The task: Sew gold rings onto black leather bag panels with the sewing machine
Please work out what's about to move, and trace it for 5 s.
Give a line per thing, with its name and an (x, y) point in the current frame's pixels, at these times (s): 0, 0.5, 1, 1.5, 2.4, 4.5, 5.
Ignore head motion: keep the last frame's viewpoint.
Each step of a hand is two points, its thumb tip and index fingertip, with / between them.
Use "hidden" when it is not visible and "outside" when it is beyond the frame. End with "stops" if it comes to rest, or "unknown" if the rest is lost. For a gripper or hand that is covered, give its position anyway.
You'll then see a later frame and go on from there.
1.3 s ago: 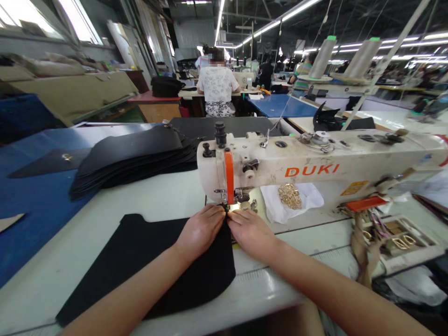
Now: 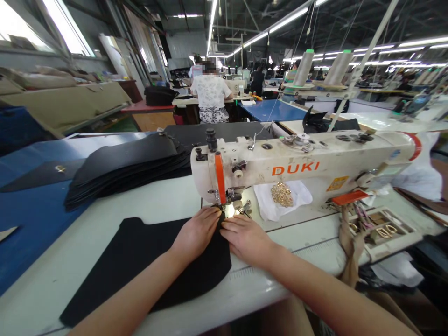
black leather bag panel: (154, 261) (155, 260) (154, 260) (152, 260) (110, 322) (32, 191) (32, 191)
black leather bag panel: (6, 233) (6, 233) (6, 233) (6, 233) (6, 233) hidden outside
left hand: (218, 221)/(225, 216) (218, 221)/(223, 217) (219, 218)/(222, 214) (221, 219)/(224, 216) (207, 240)/(212, 236) unknown
right hand: (227, 243)/(221, 238) (225, 240)/(222, 238) (224, 234)/(222, 234) (225, 234)/(221, 233) (214, 276)/(206, 268) unknown

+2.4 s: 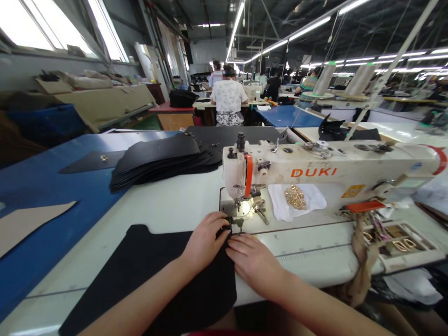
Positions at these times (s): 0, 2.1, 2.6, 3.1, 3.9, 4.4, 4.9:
black leather bag panel: (155, 277) (107, 170) stops
black leather bag panel: (25, 225) hidden outside (121, 285) (164, 251) (178, 237) (179, 231)

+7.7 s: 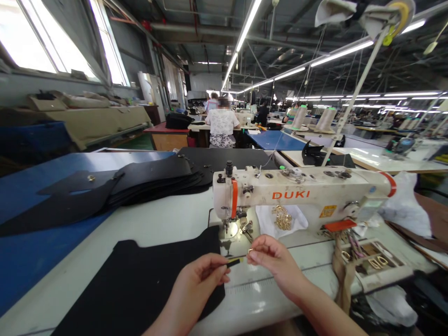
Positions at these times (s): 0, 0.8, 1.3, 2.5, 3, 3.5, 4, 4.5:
small black leather strip: (232, 263) (233, 259) (234, 257) (223, 274) (226, 276) (223, 277) (224, 271) (225, 273)
gold metal ring: (250, 252) (243, 254) (241, 255) (227, 275) (221, 278) (219, 278) (219, 271) (220, 273)
left hand: (231, 267)/(229, 266) (231, 263)/(229, 261) (233, 260)/(232, 260) (227, 276)/(228, 272) (224, 281)/(221, 283) (221, 280)/(218, 284) (224, 274)/(219, 272) (225, 277)/(223, 272)
right hand: (251, 254)/(252, 251) (246, 251)/(244, 252) (243, 253)/(243, 255) (227, 273)/(231, 273) (225, 283)/(225, 276) (232, 279)/(227, 285) (231, 274)/(229, 280) (231, 276)/(226, 283)

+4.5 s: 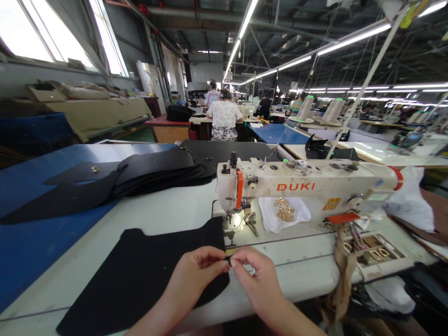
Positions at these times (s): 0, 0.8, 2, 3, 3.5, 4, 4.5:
black leather bag panel: (146, 273) (146, 273) (154, 281) (154, 283) (156, 281) (159, 278) (165, 278)
small black leather strip: (229, 260) (228, 264) (225, 239) (224, 237) (225, 239) (225, 241) hidden
gold metal ring: (225, 260) (224, 265) (218, 237) hidden hidden hidden hidden
left hand: (230, 264)/(227, 260) (227, 269)/(228, 268) (218, 248)/(220, 229) (219, 236)/(222, 242) (220, 236)/(223, 241) (220, 235)/(222, 243) (220, 237)/(220, 244)
right hand: (235, 264)/(230, 270) (233, 266)/(228, 273) (225, 236)/(223, 241) (226, 234)/(223, 240) (229, 252)/(224, 251) (226, 265)/(221, 255) (223, 314)/(219, 271)

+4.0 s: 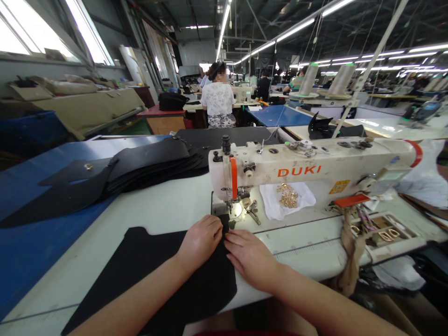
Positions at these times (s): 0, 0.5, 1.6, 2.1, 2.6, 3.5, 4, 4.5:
black leather bag panel: (154, 277) (160, 277) (160, 273) (161, 270) (162, 269) (161, 272) (159, 272) (158, 274)
right hand: (227, 256)/(221, 246) (225, 305)/(220, 263) (230, 272)/(222, 259) (230, 272)/(222, 259) (230, 272)/(222, 259) (229, 241)/(228, 235) stops

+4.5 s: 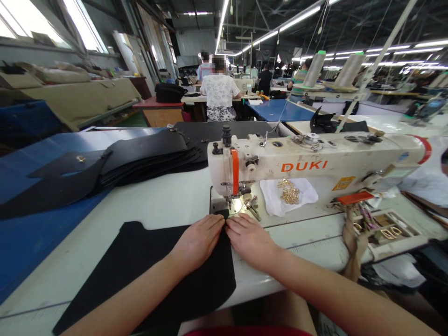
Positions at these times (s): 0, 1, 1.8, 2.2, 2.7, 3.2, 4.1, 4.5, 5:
black leather bag panel: (153, 272) (167, 250) (171, 237) (168, 242) (168, 242) (170, 240) (169, 242) (173, 235) (171, 235)
left hand: (219, 230)/(227, 223) (226, 218)/(232, 212) (226, 212)/(231, 208) (228, 212)/(232, 208) (226, 213)/(231, 208) (226, 213)/(232, 208) stops
right hand: (229, 237)/(225, 232) (234, 227)/(231, 226) (233, 221)/(231, 219) (234, 222)/(231, 218) (232, 221)/(231, 219) (233, 221)/(232, 220) (233, 224)/(232, 223) (233, 221)/(232, 220) (233, 220)/(232, 219)

